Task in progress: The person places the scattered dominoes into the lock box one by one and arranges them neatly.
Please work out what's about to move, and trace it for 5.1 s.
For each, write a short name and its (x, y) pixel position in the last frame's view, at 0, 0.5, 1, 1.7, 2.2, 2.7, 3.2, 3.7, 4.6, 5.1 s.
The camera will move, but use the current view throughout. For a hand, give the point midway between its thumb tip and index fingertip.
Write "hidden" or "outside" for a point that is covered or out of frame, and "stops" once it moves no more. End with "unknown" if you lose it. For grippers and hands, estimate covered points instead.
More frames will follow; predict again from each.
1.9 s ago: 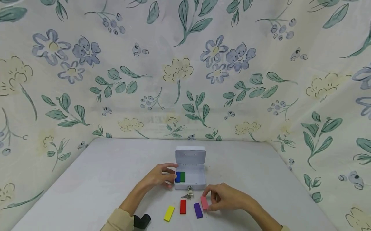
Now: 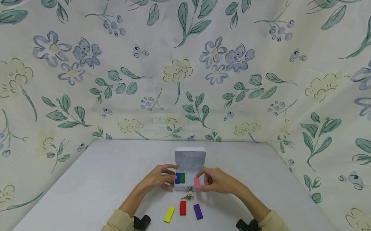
pink domino: (197, 184) (196, 180) (196, 178) (193, 177) (192, 176) (191, 176) (189, 176) stops
right hand: (194, 185) (193, 182) (193, 180) (191, 178) (189, 178) (187, 177) (186, 178) stops

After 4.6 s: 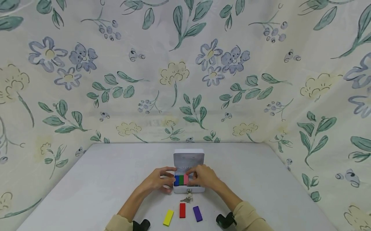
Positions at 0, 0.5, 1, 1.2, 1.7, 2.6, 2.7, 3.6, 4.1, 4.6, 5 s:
right hand: (183, 180) (183, 181) (183, 181) (183, 181) (183, 181) (183, 179) (184, 179) (191, 185) (193, 197) (193, 206) (193, 210)

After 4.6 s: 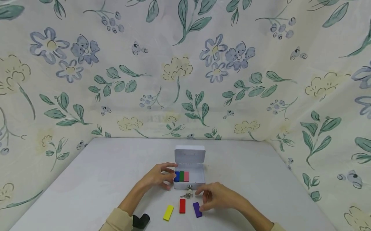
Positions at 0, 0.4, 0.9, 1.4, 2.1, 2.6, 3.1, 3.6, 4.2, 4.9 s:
purple domino: (198, 210) (198, 210) (198, 210) (198, 210) (197, 209) (197, 209) (200, 197) (201, 187) (201, 178) (199, 173)
right hand: (193, 203) (193, 206) (193, 209) (194, 210) (194, 211) (194, 210) (196, 198) (198, 189) (198, 180) (196, 174)

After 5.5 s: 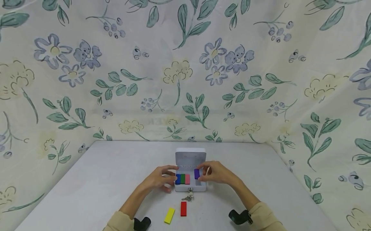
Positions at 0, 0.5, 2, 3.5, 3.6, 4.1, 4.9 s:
right hand: (194, 176) (192, 178) (189, 180) (191, 177) (192, 177) (192, 180) (188, 193)

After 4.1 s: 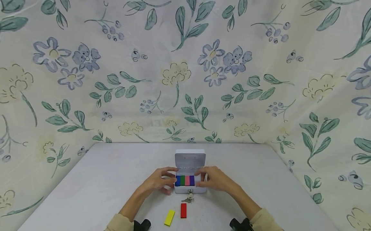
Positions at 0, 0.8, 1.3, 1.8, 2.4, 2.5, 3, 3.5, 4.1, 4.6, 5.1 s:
red domino: (184, 210) (184, 210) (184, 210) (184, 210) (184, 211) (184, 211) (183, 211) (185, 205) (189, 195) (195, 186) (197, 180)
right hand: (192, 181) (187, 194) (184, 204) (181, 210) (179, 213) (179, 213) (179, 213) (181, 207) (186, 197) (192, 188) (195, 182)

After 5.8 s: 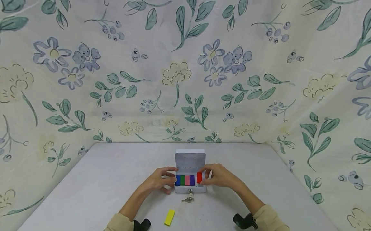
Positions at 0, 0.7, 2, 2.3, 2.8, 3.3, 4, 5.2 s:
right hand: (196, 179) (196, 179) (193, 181) (193, 181) (193, 181) (194, 179) (193, 181) (177, 205)

